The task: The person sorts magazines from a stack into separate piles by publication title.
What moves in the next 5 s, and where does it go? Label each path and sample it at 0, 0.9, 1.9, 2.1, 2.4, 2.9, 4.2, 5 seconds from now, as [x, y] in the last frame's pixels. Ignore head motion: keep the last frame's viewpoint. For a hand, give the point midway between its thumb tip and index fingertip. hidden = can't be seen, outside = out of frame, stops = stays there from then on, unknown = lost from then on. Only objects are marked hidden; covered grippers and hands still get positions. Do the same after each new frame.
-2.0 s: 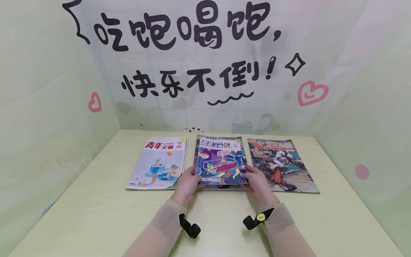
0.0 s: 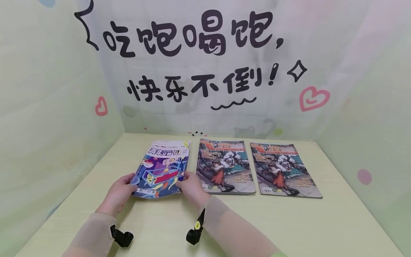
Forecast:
orange-titled warrior-cover magazine: [224, 165] [224, 165] [224, 165] [227, 166] [231, 162] [228, 160] [230, 156] [231, 154]
left hand: [129, 179] [161, 170] [198, 170] stops
right hand: [171, 178] [187, 178] [237, 170] [239, 171] [240, 172] [240, 173] [241, 170] [244, 166]

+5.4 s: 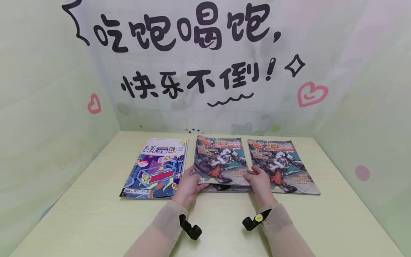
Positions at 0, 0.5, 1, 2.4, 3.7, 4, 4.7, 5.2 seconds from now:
orange-titled warrior-cover magazine: [221, 160] [221, 159] [221, 160] [249, 162] [281, 170] stops
left hand: [191, 171] [191, 170] [190, 170] [216, 173] [261, 187] [254, 186] [195, 166] [188, 172]
right hand: [241, 169] [242, 168] [242, 169] [268, 171] [303, 182] [288, 174] [238, 167] [237, 170]

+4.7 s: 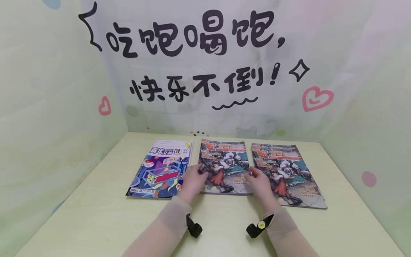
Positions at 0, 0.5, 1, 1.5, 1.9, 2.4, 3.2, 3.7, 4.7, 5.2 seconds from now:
orange-titled warrior-cover magazine: [224, 166] [224, 165] [224, 165] [224, 164] [224, 162] [224, 162] [224, 164] [225, 164] [277, 173] [292, 185]
left hand: [199, 168] [192, 173] [192, 174] [193, 171] [192, 173] [192, 174] [193, 174] [194, 173] [246, 186] [261, 195]

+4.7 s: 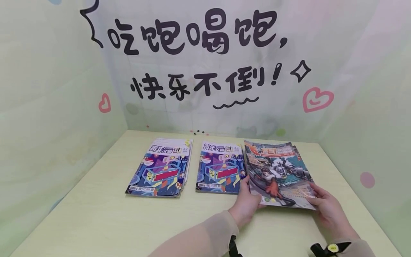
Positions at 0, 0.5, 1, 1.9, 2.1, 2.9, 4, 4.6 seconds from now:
orange-titled warrior-cover magazine: [277, 173] [292, 185] stops
left hand: [246, 186] [261, 196] [263, 198] [202, 168] [198, 170] [194, 172] stops

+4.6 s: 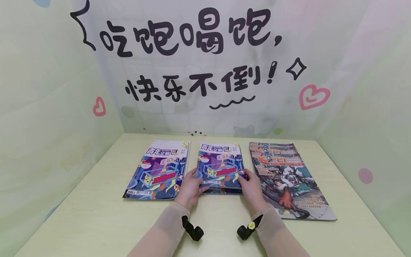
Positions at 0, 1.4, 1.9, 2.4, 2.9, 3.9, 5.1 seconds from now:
purple cartoon-cover magazine: [220, 165] [221, 167] [220, 166] [206, 165] [172, 168] [156, 176] [155, 176]
left hand: [192, 173] [192, 171] [191, 170] [176, 170] [140, 174] [124, 183] [195, 170]
right hand: [235, 171] [236, 175] [235, 172] [221, 173] [187, 174] [171, 183] [225, 171]

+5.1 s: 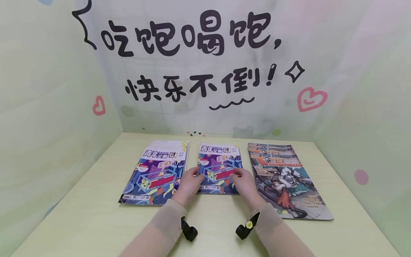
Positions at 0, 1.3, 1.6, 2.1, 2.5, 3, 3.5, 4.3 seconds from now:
purple cartoon-cover magazine: [220, 168] [223, 165] [222, 163] [222, 161] [222, 161] [222, 163] [222, 162] [207, 165]
left hand: [195, 170] [195, 170] [194, 172] [192, 172] [192, 173] [192, 173] [193, 172] [178, 174]

